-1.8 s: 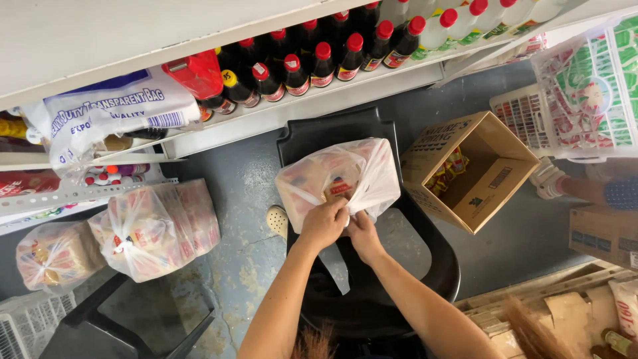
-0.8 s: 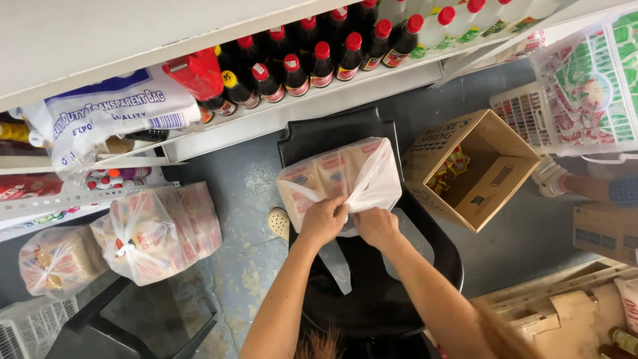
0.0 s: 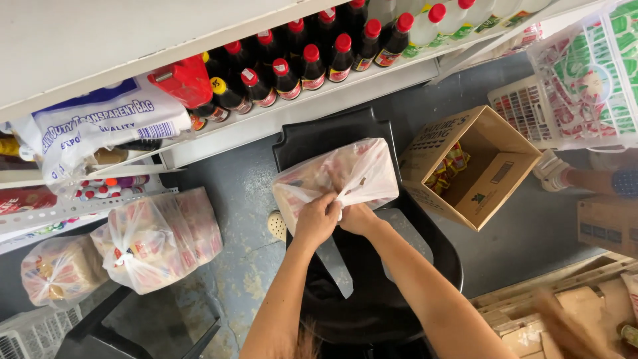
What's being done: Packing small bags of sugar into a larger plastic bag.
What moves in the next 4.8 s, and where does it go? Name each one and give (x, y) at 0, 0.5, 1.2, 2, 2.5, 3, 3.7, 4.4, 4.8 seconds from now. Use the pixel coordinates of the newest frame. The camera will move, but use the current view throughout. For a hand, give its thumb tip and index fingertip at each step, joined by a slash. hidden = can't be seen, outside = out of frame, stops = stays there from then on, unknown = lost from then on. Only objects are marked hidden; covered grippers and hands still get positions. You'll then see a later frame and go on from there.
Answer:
left hand: (338, 202)/(338, 197) (332, 204)/(335, 204) (344, 184)/(341, 185) (333, 203)/(334, 191) (337, 196)/(341, 193) (333, 187)/(334, 183) (333, 173)/(330, 168) (340, 190)/(340, 179) (338, 179)/(340, 185)
right hand: (331, 217)/(324, 191) (335, 220)/(341, 209) (348, 219)/(345, 211) (347, 187)/(340, 182) (368, 183)/(364, 177) (347, 200)/(350, 206) (348, 221)/(348, 218) (337, 177)/(338, 178) (339, 197)/(344, 183)

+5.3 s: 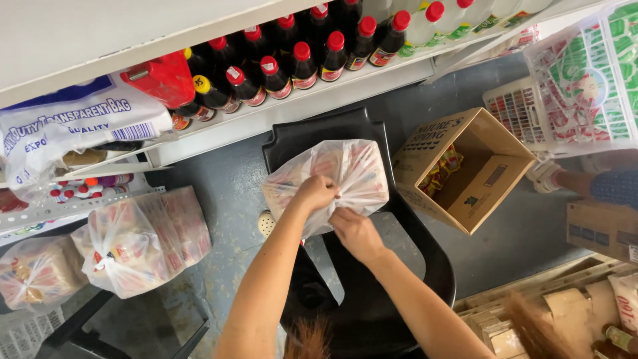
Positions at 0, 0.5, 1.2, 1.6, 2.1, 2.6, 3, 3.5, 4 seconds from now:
left hand: (338, 189)/(336, 192) (336, 191)/(333, 190) (339, 188)/(334, 192) (339, 190)/(333, 191) (335, 202)/(334, 193) (333, 198)/(336, 201) (331, 194)/(325, 191) (317, 186)/(312, 181) (255, 204)/(252, 201)
right hand: (338, 225)/(334, 218) (339, 189)/(342, 181) (339, 202)/(341, 195) (341, 202)/(341, 192) (342, 202)/(340, 193) (337, 207)/(343, 202) (343, 209)/(345, 206) (347, 209)/(351, 204) (396, 165)/(396, 164)

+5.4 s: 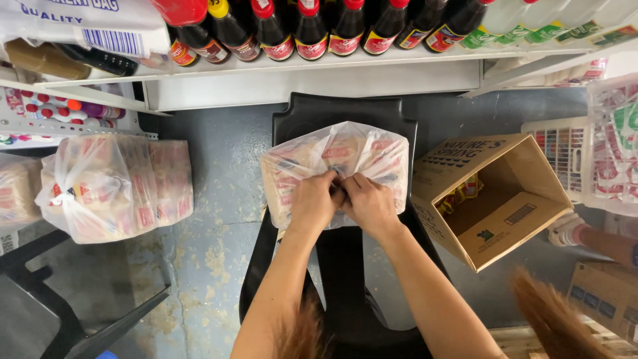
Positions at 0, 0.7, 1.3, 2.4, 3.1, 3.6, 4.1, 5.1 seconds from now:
clear plastic bag filled with sugar packets: (336, 176) (336, 174) (336, 181) (339, 192) (344, 185) (317, 177) (306, 159) (211, 264)
left hand: (341, 191)/(338, 181) (336, 187)/(330, 182) (244, 158)/(233, 154) (264, 154)/(290, 154) (252, 135)/(276, 140) (228, 136)/(258, 137) (223, 160)/(247, 151) (178, 249)/(190, 236)
right hand: (343, 197)/(343, 183) (344, 200)/(347, 190) (413, 160)/(419, 151) (410, 162)/(395, 164) (334, 168)/(334, 156) (321, 141)/(318, 133) (321, 158)/(316, 156) (145, 176)/(159, 178)

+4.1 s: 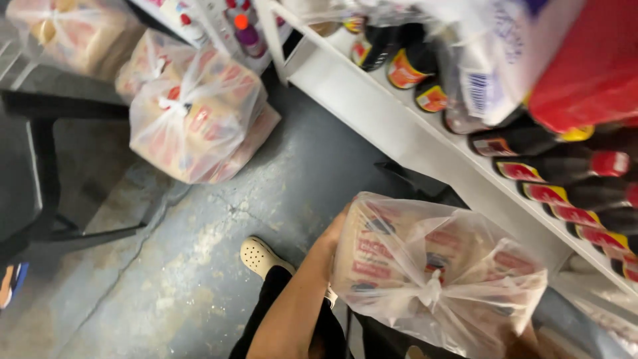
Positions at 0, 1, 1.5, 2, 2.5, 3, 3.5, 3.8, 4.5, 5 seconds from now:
clear plastic bag filled with sugar packets: (437, 276) (239, 259) (277, 190) (297, 184) (282, 171) (274, 163) (270, 171) stops
left hand: (359, 202)/(385, 214) (215, 211)/(235, 208) (204, 209)/(225, 206) (245, 185)/(263, 182) (231, 189)/(252, 181) (277, 184)/(262, 169) (251, 205)/(234, 171) (244, 181)/(219, 142) (235, 284)/(143, 217) unknown
right hand: (457, 294)/(443, 279) (269, 139)/(269, 146) (296, 131)/(296, 139) (305, 117)/(305, 131) (283, 120)/(296, 115) (272, 149)/(275, 131) (251, 178)/(261, 156) (243, 168)/(255, 133) outside outside

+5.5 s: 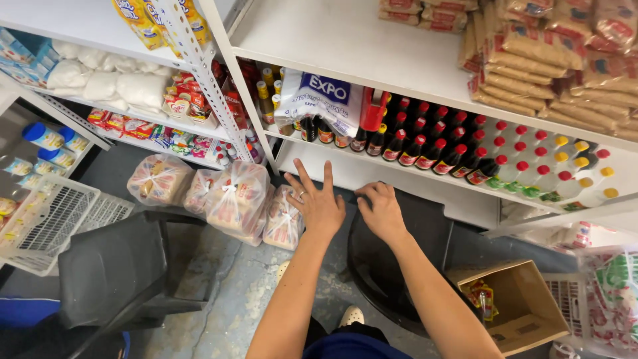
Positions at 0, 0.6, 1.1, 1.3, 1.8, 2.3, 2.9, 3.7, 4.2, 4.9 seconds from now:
left hand: (338, 198)/(325, 160) (299, 142)/(298, 128) (309, 132)/(309, 122) (310, 131)/(310, 125) (307, 128)/(301, 113) (302, 130)/(292, 106) (302, 139)/(307, 133) (302, 129)/(296, 118) (302, 130)/(297, 121) (308, 129)/(301, 119)
right hand: (360, 201)/(357, 193) (319, 126)/(323, 113) (319, 119)/(321, 104) (320, 119)/(320, 112) (311, 119)/(319, 116) (314, 121)/(313, 116) (309, 116)/(310, 112) (310, 122)/(316, 117) (312, 131)/(319, 125) (322, 130)/(330, 124)

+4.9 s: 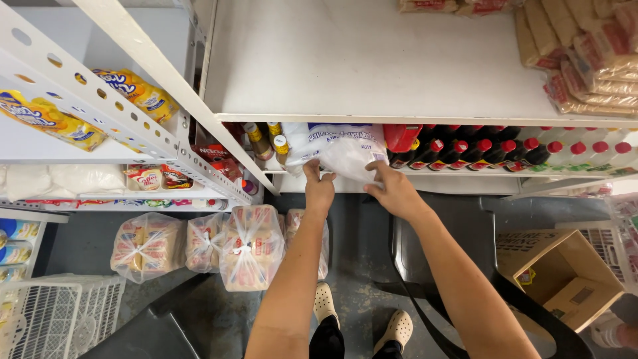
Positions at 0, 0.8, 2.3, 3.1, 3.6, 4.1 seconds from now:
empty translucent plastic bag: (351, 167) (381, 146) (572, 336) outside outside outside
left hand: (331, 174)/(317, 160) (329, 179)/(317, 157) (457, 317)/(397, 273) outside outside outside
right hand: (365, 186)/(372, 174) (417, 176)/(432, 174) outside outside (570, 335)/(565, 322) outside

